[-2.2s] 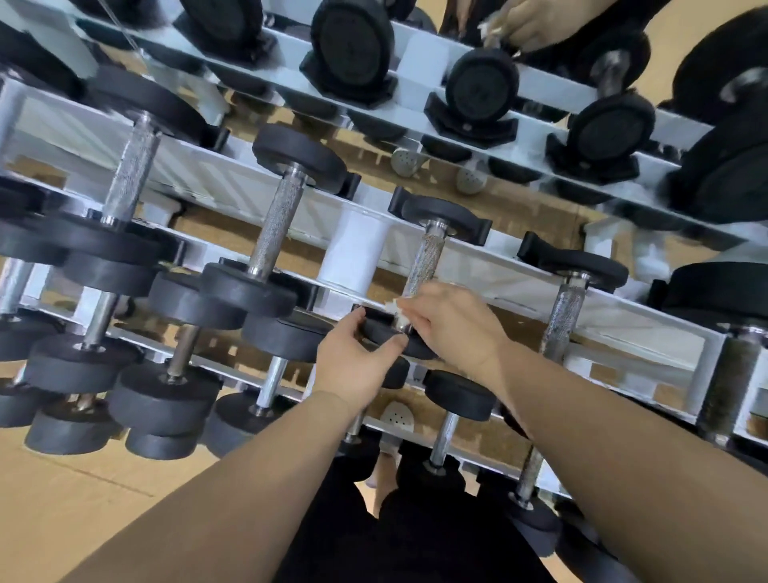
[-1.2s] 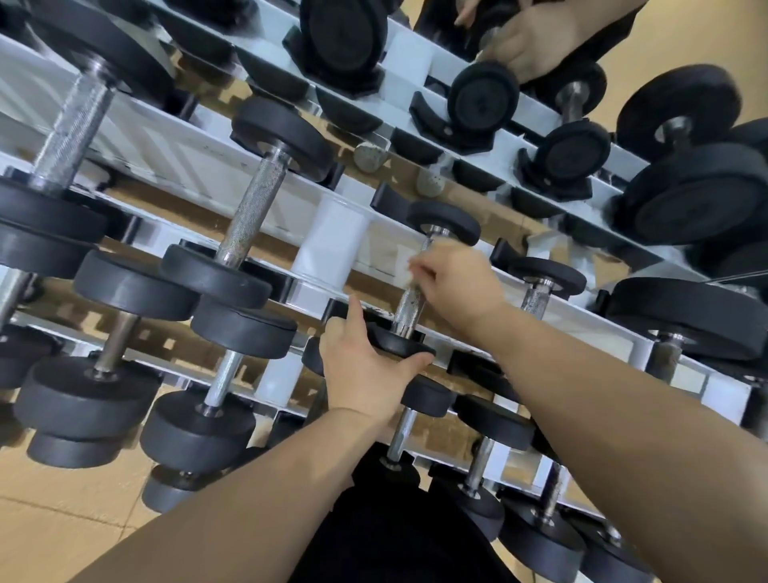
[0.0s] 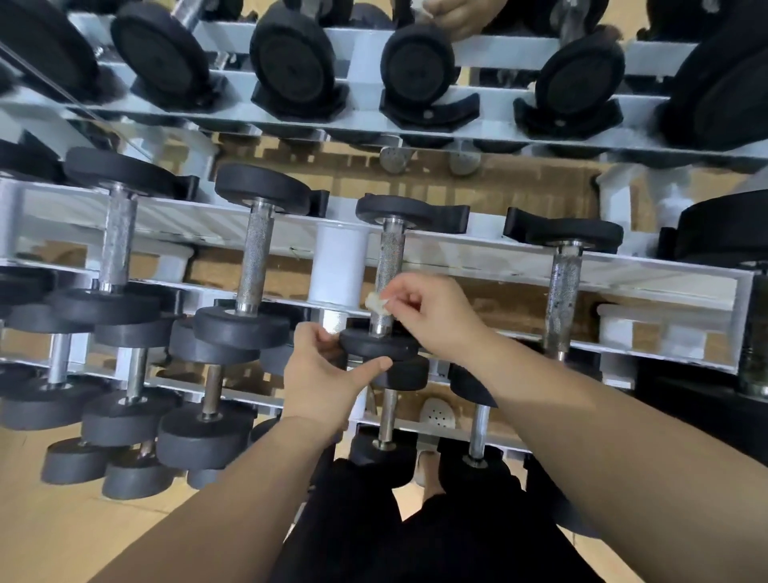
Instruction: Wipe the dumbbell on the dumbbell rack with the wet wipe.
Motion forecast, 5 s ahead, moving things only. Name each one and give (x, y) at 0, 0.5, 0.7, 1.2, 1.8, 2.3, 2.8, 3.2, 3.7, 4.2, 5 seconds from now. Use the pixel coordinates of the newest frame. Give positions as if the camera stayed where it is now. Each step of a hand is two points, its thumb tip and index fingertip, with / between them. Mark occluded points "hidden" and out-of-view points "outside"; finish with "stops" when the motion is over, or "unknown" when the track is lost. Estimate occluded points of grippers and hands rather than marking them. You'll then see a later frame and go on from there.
small white wet wipe: (376, 303) (382, 306) (401, 248) (392, 293) (397, 242) (398, 252) (397, 270) (402, 254) (385, 269) (267, 286) (233, 286)
small black dumbbell with thin heads: (388, 275) (391, 276) (393, 278) (399, 276) (386, 275) (402, 277) (410, 278) (411, 278) (400, 276) stops
left hand: (385, 363)/(336, 344) (396, 361)/(347, 349) (398, 360)/(351, 351) (422, 344)/(363, 340) (378, 352)/(335, 337) (426, 344)/(372, 336) (400, 345)/(360, 345) (409, 345)/(359, 341) (363, 372)/(344, 355) (200, 274)/(186, 290) (197, 287)/(207, 297)
right hand: (389, 303)/(382, 298) (395, 305)/(389, 302) (413, 248)/(407, 245) (398, 290)/(400, 289) (401, 237)/(405, 243) (405, 245)/(397, 244) (408, 267)/(398, 260) (409, 246)/(399, 242) (393, 258)/(392, 256) (270, 278)/(275, 280) (239, 287)/(249, 295)

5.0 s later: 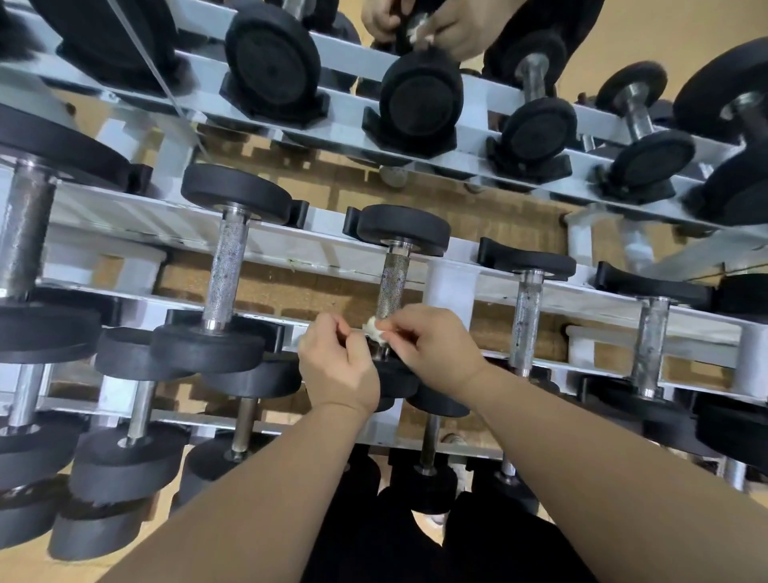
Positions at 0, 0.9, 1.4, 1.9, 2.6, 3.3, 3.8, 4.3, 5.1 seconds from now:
small white wet wipe: (373, 329) (378, 312) (376, 317) (373, 314) (394, 303) (371, 282) (376, 279) (382, 271) (382, 263)
black dumbbell with thick heads and darker handle: (390, 297) (390, 298) (391, 299) (383, 294) (383, 297) (373, 294) stops
left hand: (348, 332)/(349, 341) (348, 335)/(345, 348) (347, 337)/(344, 348) (334, 332)/(330, 344) (428, 384)/(325, 322) (413, 391)/(323, 316) (406, 392)/(324, 318) (396, 393)/(324, 321) (410, 393)/(327, 319)
right hand: (384, 331)/(389, 339) (390, 310)/(382, 306) (388, 313)/(380, 313) (390, 314)/(381, 311) (403, 300)/(404, 303) (381, 281)/(379, 284) (386, 280)/(386, 282) (388, 273)/(392, 281) (386, 265)/(392, 277)

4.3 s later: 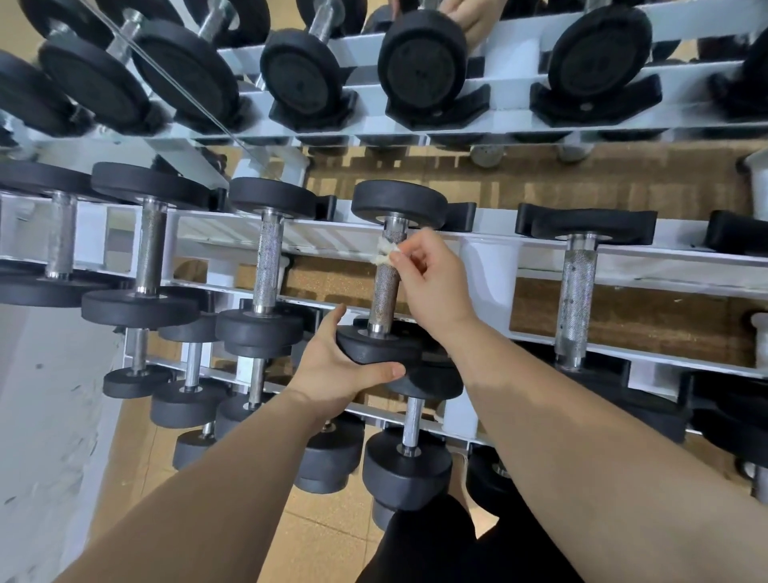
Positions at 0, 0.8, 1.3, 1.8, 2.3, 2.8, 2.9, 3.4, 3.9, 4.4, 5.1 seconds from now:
small white wet wipe: (385, 251) (384, 243) (382, 250) (398, 268) (416, 249) (408, 260) (407, 283) (394, 285) (399, 313) (392, 298) (384, 256)
black dumbbell with thick heads and darker handle: (388, 274) (387, 277) (391, 274) (411, 280) (422, 283) (420, 286) (420, 283) (412, 283) (416, 282) (413, 283) (397, 278)
left hand: (402, 372)/(347, 304) (408, 372)/(349, 301) (418, 370)/(348, 302) (406, 360)/(345, 312) (441, 363)/(356, 324) (436, 360)/(357, 312) (419, 352)/(359, 312) (411, 358)/(346, 302) (432, 364)/(347, 301) (418, 364)/(352, 303) (425, 365)/(360, 298)
right hand: (393, 253)/(397, 260) (391, 244)/(395, 256) (390, 244)/(395, 254) (413, 266)/(401, 267) (412, 251)/(410, 246) (417, 261)/(411, 254) (417, 281)/(408, 274) (403, 280)/(394, 277) (405, 302)/(412, 311) (397, 292)/(394, 288) (393, 254)/(388, 250)

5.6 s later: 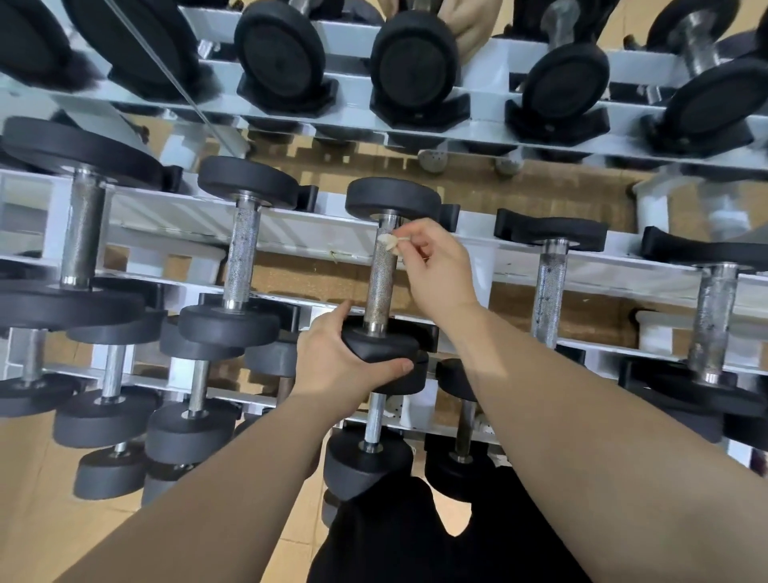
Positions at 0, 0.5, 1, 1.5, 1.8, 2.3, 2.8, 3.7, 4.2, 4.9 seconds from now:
small white wet wipe: (389, 242) (386, 240) (404, 331) (400, 389) (371, 377) (223, 372) (234, 315) (222, 249) (217, 251) (225, 228)
left hand: (409, 359)/(349, 296) (413, 362)/(348, 301) (435, 370)/(341, 303) (370, 447)/(289, 400) (325, 444)/(245, 400) (153, 444)/(127, 388) (140, 321)/(131, 300) (185, 275)/(197, 255) (184, 272)/(197, 254) (179, 275)/(194, 252)
right hand: (404, 242)/(393, 239) (392, 243)/(393, 250) (423, 327)/(419, 330) (410, 376)/(409, 382) (386, 364)/(381, 366) (236, 369)/(231, 382) (246, 307)/(232, 313) (235, 246)/(227, 243) (228, 249)/(232, 253) (231, 229)/(231, 231)

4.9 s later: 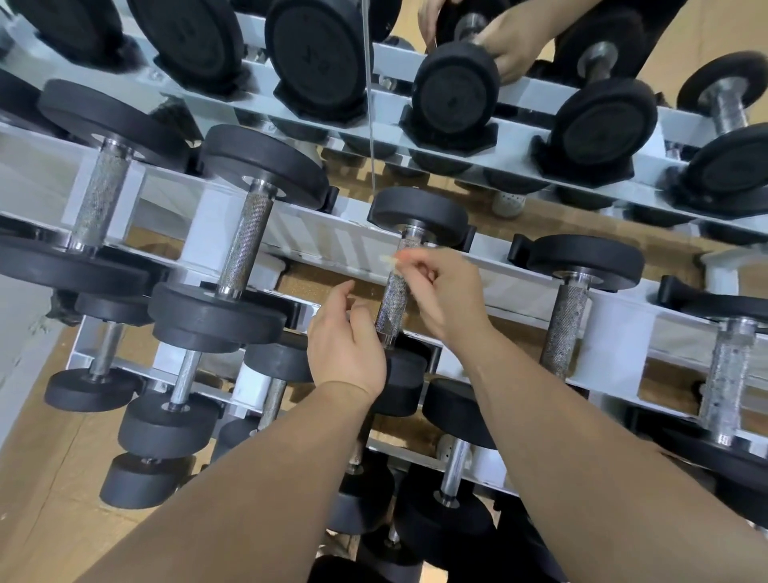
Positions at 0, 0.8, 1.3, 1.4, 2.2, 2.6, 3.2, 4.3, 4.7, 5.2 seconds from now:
small white wet wipe: (391, 261) (377, 280) (379, 272) (392, 247) (395, 291) (399, 272) (384, 315) (380, 292) (389, 324) (385, 337)
left hand: (353, 305)/(353, 280) (347, 303)/(350, 283) (347, 304)/(350, 286) (347, 304)/(351, 286) (349, 305)/(356, 296) (348, 305)/(358, 295) (346, 305)/(355, 294) (382, 363)/(349, 351) (412, 367)/(339, 314) (406, 367)/(331, 308)
right hand: (401, 263)/(394, 264) (390, 277)/(384, 277) (393, 276)/(387, 271) (402, 249)/(397, 246) (395, 295)/(400, 300) (401, 278)/(404, 283) (387, 319)/(397, 324) (390, 289)/(381, 281) (393, 317)/(388, 322) (390, 329)/(383, 332)

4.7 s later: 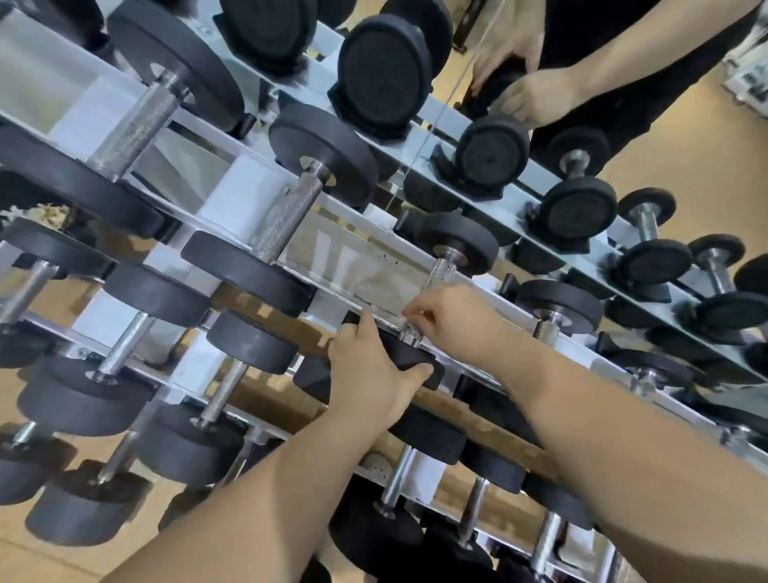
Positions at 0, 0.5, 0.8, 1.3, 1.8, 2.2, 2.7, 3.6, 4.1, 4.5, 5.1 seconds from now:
small white wet wipe: (408, 322) (402, 333) (404, 325) (408, 310) (412, 295) (422, 264) (424, 261) (434, 264) (432, 257) (421, 275) (430, 259)
black dumbbell with bright chrome handle: (427, 298) (427, 295) (427, 296) (426, 298) (422, 295) (416, 295) (414, 290) stops
left hand: (433, 362)/(365, 304) (425, 361)/(353, 298) (426, 360)/(355, 298) (429, 362)/(357, 296) (394, 316)/(366, 312) (378, 298)/(357, 285) (386, 294)/(365, 276) (374, 296)/(358, 275) (369, 297)/(361, 277) (373, 296)/(362, 279) (371, 300)/(366, 283)
right hand: (414, 317)/(406, 320) (410, 327)/(400, 329) (429, 275)/(426, 287) (429, 292)/(427, 303) (417, 298)/(410, 290) (430, 265)/(423, 259) (433, 268)/(424, 258) (436, 266)/(436, 271) (437, 263)/(438, 265) (427, 276)/(431, 282) (440, 259)/(436, 259)

